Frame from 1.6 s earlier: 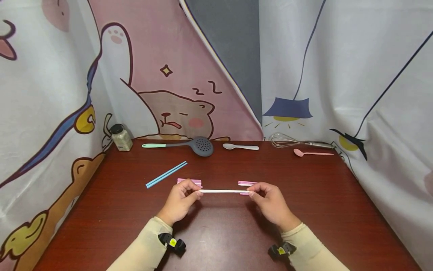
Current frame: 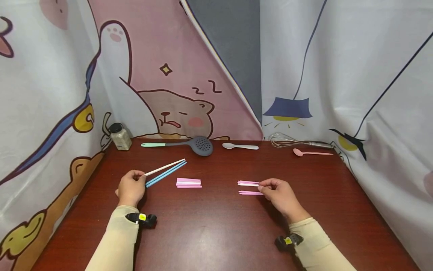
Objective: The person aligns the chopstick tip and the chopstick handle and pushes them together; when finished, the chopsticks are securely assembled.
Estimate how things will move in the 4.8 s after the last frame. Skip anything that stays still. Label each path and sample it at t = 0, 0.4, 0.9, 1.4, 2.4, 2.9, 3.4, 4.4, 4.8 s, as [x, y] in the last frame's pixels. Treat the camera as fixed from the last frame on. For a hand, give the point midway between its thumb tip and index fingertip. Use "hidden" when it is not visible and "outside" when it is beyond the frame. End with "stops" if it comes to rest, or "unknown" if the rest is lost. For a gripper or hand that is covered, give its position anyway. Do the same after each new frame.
left hand: [147, 175] [148, 180] [147, 182] [178, 181] [187, 185] stops
right hand: [264, 187] [266, 190] [263, 190] [263, 191] [263, 193] [262, 194] [263, 195] [265, 194] [257, 194]

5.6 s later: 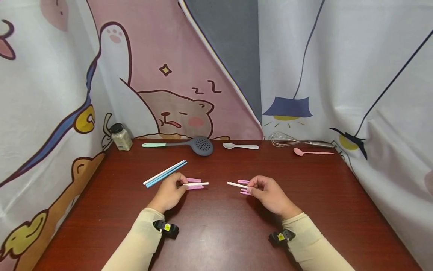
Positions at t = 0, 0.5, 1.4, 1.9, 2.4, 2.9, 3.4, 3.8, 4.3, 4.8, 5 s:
white chopstick handle: [196, 184] [211, 187] [211, 187] [211, 189] [212, 188] [210, 185] stops
left hand: [191, 186] [205, 189] [205, 189] [206, 190] [206, 189] [204, 186] stops

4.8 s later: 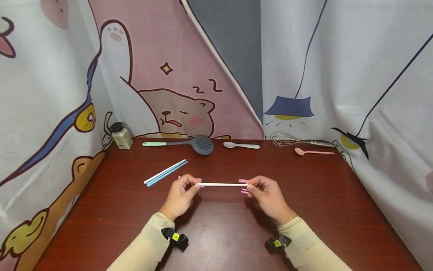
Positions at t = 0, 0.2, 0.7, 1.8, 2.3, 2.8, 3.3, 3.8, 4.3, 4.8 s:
white chopstick handle: [211, 184] [211, 184] [211, 184] [161, 164] [156, 170] [157, 174] stops
white chopstick tip: [237, 184] [237, 184] [237, 184] [181, 157] [175, 162] stops
pink chopstick handle: hidden hidden hidden [192, 188] [192, 188] [192, 188] [192, 188] [193, 187] [193, 193] [208, 190]
left hand: [204, 185] [204, 185] [204, 186] [154, 168] [148, 174] [151, 175] [186, 184] [190, 189] [189, 194] [203, 193]
right hand: [252, 187] [252, 187] [252, 187] [253, 185] [256, 185] [258, 186] [260, 194] [262, 199] [265, 203] [253, 195]

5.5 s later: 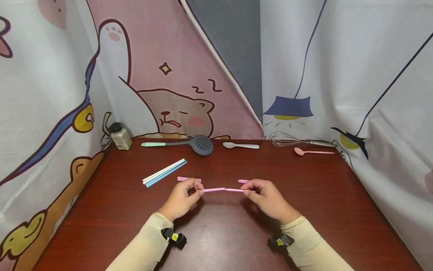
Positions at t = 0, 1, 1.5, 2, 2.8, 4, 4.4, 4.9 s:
pink chopstick handle: [212, 190] [215, 194] [215, 193] [214, 188] [212, 185] [182, 168] [160, 165] [154, 169]
pink chopstick tip: [235, 190] [238, 190] [238, 190] [238, 187] [236, 186] [205, 163] [181, 158] [174, 160]
left hand: [207, 192] [210, 195] [210, 194] [208, 190] [204, 186] [173, 172] [153, 169] [147, 172]
right hand: [248, 192] [249, 189] [248, 188] [248, 188] [251, 187] [257, 182] stops

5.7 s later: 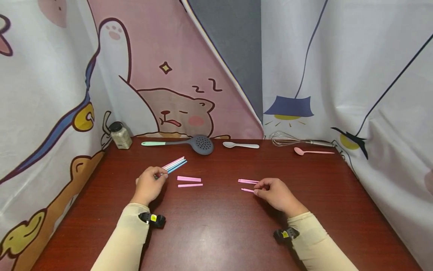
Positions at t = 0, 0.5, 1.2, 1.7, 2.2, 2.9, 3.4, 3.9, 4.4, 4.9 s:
pink chopstick handle: [190, 185] [192, 185] [193, 188] [202, 181] [212, 186] [215, 190] [216, 191] [214, 188] [212, 185] [211, 184]
pink chopstick tip: [249, 190] [250, 192] [249, 197] [247, 191] [237, 187] [238, 190] [239, 189] [239, 188] [237, 186] [237, 184]
left hand: [170, 174] [188, 186] [187, 190] [196, 186] [206, 189] [208, 192] [209, 193] [207, 190] [205, 186] [204, 184]
right hand: [260, 191] [260, 196] [262, 202] [259, 196] [251, 190] [250, 191] [251, 189] [249, 189] [252, 187] [254, 185]

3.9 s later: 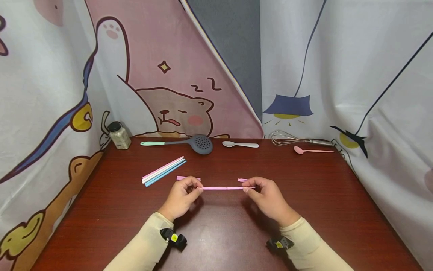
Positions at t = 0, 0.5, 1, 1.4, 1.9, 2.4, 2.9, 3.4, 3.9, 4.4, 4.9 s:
pink chopstick handle: [214, 188] [212, 185] [211, 184] [211, 185] [207, 182] [170, 164] [153, 166] [153, 170] [155, 169] [152, 171] [152, 171]
pink chopstick tip: [239, 187] [237, 186] [237, 184] [236, 184] [232, 183] [193, 157] [173, 158] stops
pink chopstick tip: [241, 181] [241, 181] [241, 181] [241, 181] [241, 181] [241, 181] [241, 181] [241, 181] [241, 181] [241, 181] [248, 186]
left hand: [206, 190] [205, 186] [203, 184] [203, 185] [197, 182] [162, 168] [146, 170] [144, 174] [149, 172] [184, 180] [186, 181]
right hand: [249, 188] [251, 187] [254, 185] [253, 186] [251, 185] [259, 181] [260, 184] [260, 187] [259, 189] stops

